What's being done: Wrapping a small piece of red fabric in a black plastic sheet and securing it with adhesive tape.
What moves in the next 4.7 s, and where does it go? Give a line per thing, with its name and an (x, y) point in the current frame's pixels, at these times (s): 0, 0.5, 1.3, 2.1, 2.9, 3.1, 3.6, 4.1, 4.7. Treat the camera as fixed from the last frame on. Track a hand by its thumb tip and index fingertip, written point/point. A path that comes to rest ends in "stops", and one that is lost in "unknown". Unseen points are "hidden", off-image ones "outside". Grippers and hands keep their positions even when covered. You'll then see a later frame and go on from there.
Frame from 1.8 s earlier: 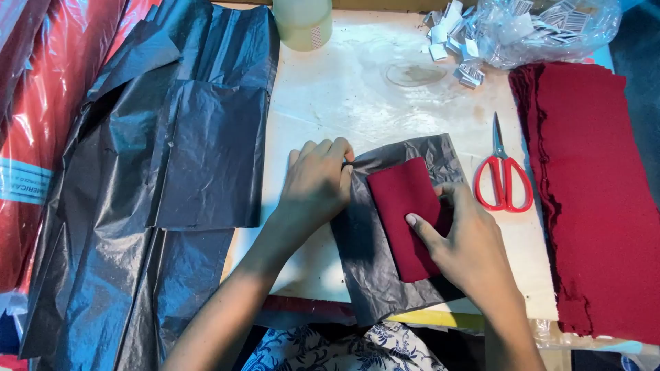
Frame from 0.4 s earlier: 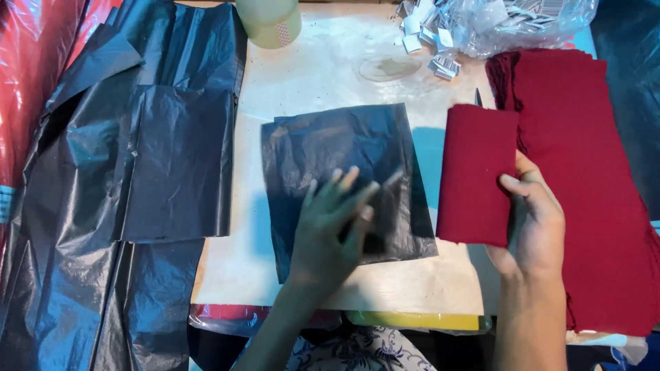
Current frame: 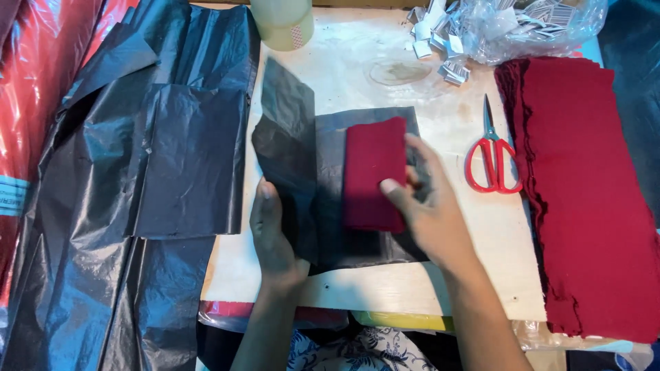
small black plastic sheet: (287, 170) (345, 160) (355, 179) (352, 182) (358, 181) (366, 177) (374, 152) (347, 140) (325, 128)
left hand: (267, 189)/(289, 156) (374, 219)/(376, 175) (357, 201)/(351, 164) (337, 175)/(316, 157) (361, 172)/(336, 150) (367, 172)/(340, 145) (364, 161)/(352, 127) (327, 145)/(313, 120) (302, 139)/(290, 121)
right hand: (385, 182)/(402, 137) (369, 191)/(371, 153) (431, 182)/(426, 155) (372, 174)/(378, 170) (374, 172)/(383, 160) (379, 172)/(382, 157) (380, 169)/(387, 143) (382, 184)/(380, 164) (430, 176)/(417, 169)

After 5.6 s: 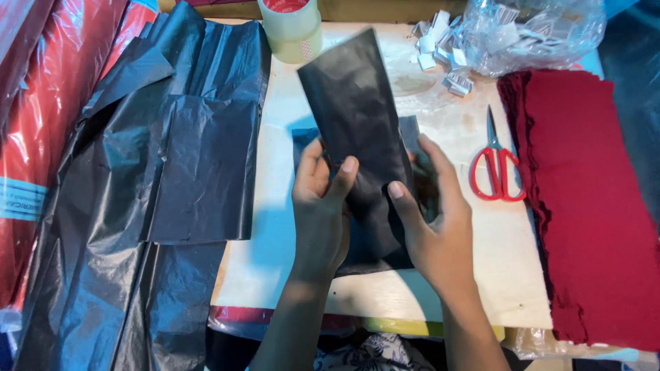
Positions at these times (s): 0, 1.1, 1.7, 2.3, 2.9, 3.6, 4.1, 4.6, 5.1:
small black plastic sheet: (363, 146) (371, 185) (368, 182) (372, 185) (369, 185) (366, 191) stops
left hand: (349, 156)/(337, 126) (346, 173)/(328, 147) (352, 190)/(339, 164) (351, 226)/(349, 197) (354, 234)/(349, 202) (345, 228)/(350, 205) (358, 231)/(356, 202) (371, 239)/(369, 207) (365, 230)/(370, 209)
right hand: (394, 186)/(423, 139) (374, 193)/(376, 178) (379, 197)/(398, 168) (385, 190)/(397, 164) (382, 200)/(393, 163) (375, 211)/(390, 168) (372, 211)/(391, 164) (380, 217)/(396, 169) (388, 215)/(391, 178)

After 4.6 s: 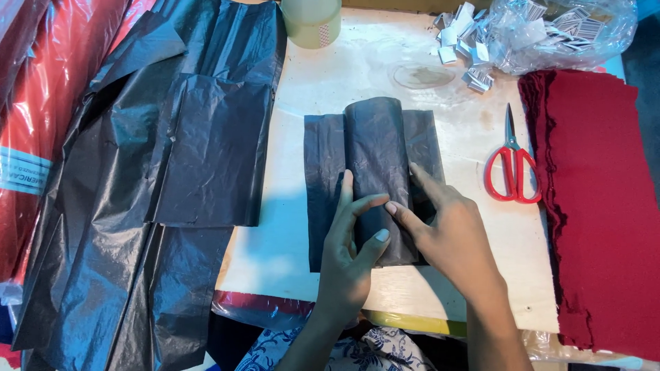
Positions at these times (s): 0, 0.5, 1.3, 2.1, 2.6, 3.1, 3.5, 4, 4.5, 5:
small black plastic sheet: (378, 181) (378, 181) (376, 185) (382, 194) (372, 199) (375, 187) (379, 178) (380, 187) (398, 193) (386, 196)
small black plastic sheet: (330, 175) (330, 175) (334, 212) (338, 180) (377, 243) (371, 220) (373, 204) (377, 194) (396, 195) (382, 201)
left hand: (387, 230)/(385, 198) (380, 221)/(384, 200) (334, 152)/(334, 140) (333, 170)/(315, 162) (357, 142)/(361, 144) (378, 135)/(385, 110) (337, 123)/(338, 121) (331, 162)/(335, 159) (385, 211)/(392, 175) (367, 206)/(385, 177)
right hand: (393, 209)/(412, 161) (402, 207)/(407, 170) (401, 182)/(407, 143) (422, 213)/(425, 188) (391, 295)/(386, 242) (436, 141)/(430, 126) (449, 132)/(444, 126) (457, 181)/(442, 166) (441, 184)/(443, 180) (400, 212)/(395, 174)

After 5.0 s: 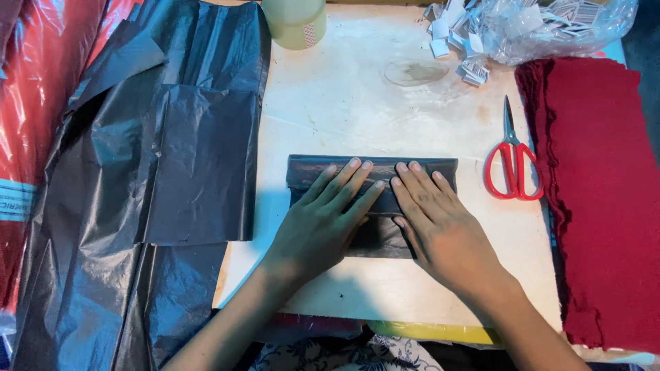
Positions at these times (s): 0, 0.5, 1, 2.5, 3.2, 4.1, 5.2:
small black plastic sheet: (377, 222) (377, 219) (376, 222) (372, 218) (376, 222) (378, 202) (381, 206)
left hand: (364, 214)/(381, 184) (362, 213)/(381, 182) (361, 211)/(380, 182) (365, 187)/(370, 173) (368, 221)/(378, 180) (365, 229)/(377, 190) (374, 220)/(381, 206)
right hand: (399, 219)/(392, 180) (403, 216)/(392, 184) (404, 213)/(391, 184) (398, 189)/(402, 171) (409, 201)/(401, 182) (400, 238)/(403, 199) (412, 224)/(406, 211)

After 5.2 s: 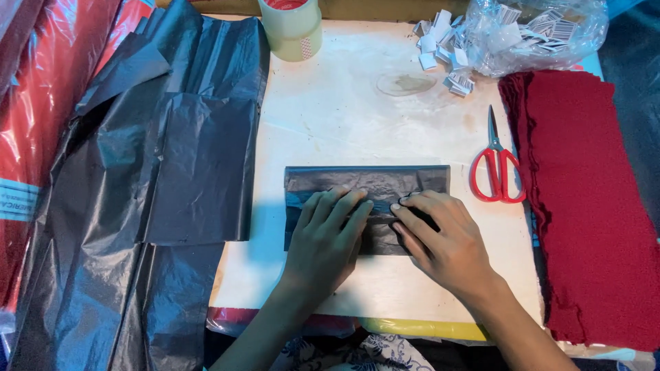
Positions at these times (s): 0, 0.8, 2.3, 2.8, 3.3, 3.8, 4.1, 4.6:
small black plastic sheet: (371, 206) (375, 208) (368, 199) (370, 191) stops
clear adhesive tape roll: (289, 14) (289, 14) (314, 7) (382, 71) (392, 87) (401, 98) (395, 100) (390, 107)
left hand: (365, 220)/(370, 206) (362, 227)/(377, 209) (314, 10)/(308, 2) (387, 95)/(377, 82) (401, 118)/(387, 118) (411, 131)/(399, 128) (382, 107)/(386, 120) (375, 123)/(379, 127)
right hand: (400, 224)/(394, 211) (402, 224)/(400, 215) (427, 216)/(424, 204) (407, 76)/(396, 70) (422, 105)/(406, 97) (426, 114)/(415, 110) (406, 113)/(398, 107) (415, 115)/(407, 107)

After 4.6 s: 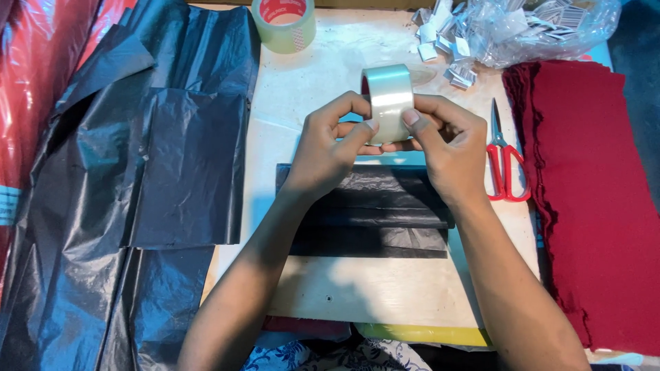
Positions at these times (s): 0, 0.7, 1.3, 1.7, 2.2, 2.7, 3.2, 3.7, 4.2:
clear adhesive tape roll: (388, 103) (390, 100) (390, 105) (394, 100) (407, 74) (392, 87) (387, 99) (391, 89) (392, 89)
left hand: (372, 120)/(377, 125) (360, 127)/(374, 123) (374, 115)/(382, 106) (390, 125)/(371, 93) (386, 118)/(392, 92) (395, 125)/(382, 98) (407, 143)/(387, 109) (402, 138)/(397, 122) (400, 139)/(394, 119)
right hand: (415, 112)/(406, 102) (411, 112)/(403, 103) (406, 124)/(398, 93) (417, 109)/(407, 90) (396, 111)/(395, 98) (424, 102)/(409, 106) (420, 109)/(405, 120) (424, 117)/(402, 108) (430, 121)/(404, 110)

